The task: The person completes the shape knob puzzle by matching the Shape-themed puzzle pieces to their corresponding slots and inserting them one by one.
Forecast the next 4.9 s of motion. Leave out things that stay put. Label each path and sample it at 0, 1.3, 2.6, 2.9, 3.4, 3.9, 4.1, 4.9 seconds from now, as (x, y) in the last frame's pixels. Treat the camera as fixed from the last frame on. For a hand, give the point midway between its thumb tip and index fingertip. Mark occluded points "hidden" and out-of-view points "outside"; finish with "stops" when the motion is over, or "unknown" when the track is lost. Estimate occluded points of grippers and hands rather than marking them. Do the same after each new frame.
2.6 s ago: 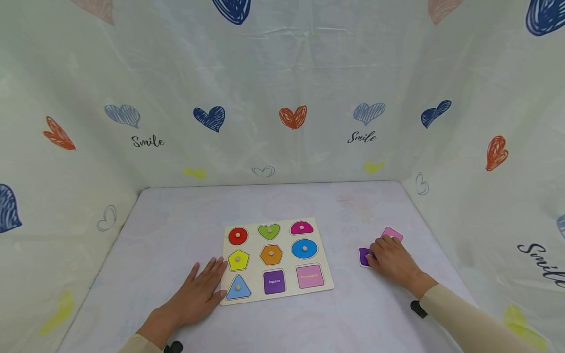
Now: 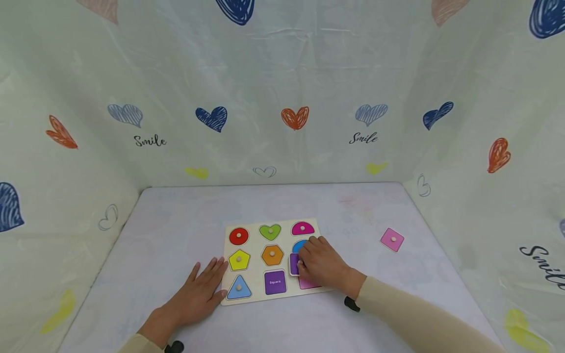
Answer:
purple square puzzle piece: (299, 265) (274, 282) stops
right hand: (300, 265) (272, 282) (285, 265) (305, 250) (344, 236) (382, 236) (391, 239) (395, 240)

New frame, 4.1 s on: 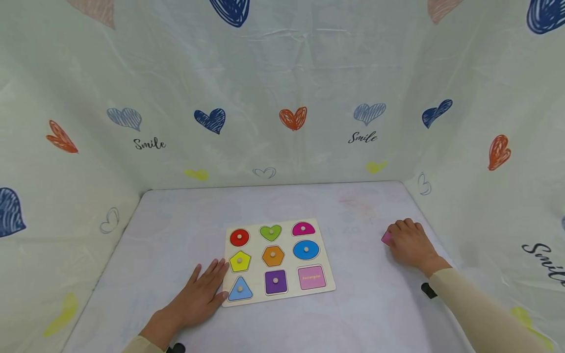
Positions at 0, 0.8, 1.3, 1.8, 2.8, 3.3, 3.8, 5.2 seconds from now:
pink rectangle puzzle piece: (393, 238) (393, 237) (365, 240) (336, 249) (323, 254) (318, 259) (314, 268) (310, 278)
right hand: (392, 238) (396, 239) (368, 242) (336, 249) (322, 256) (317, 261) (314, 270) (310, 278)

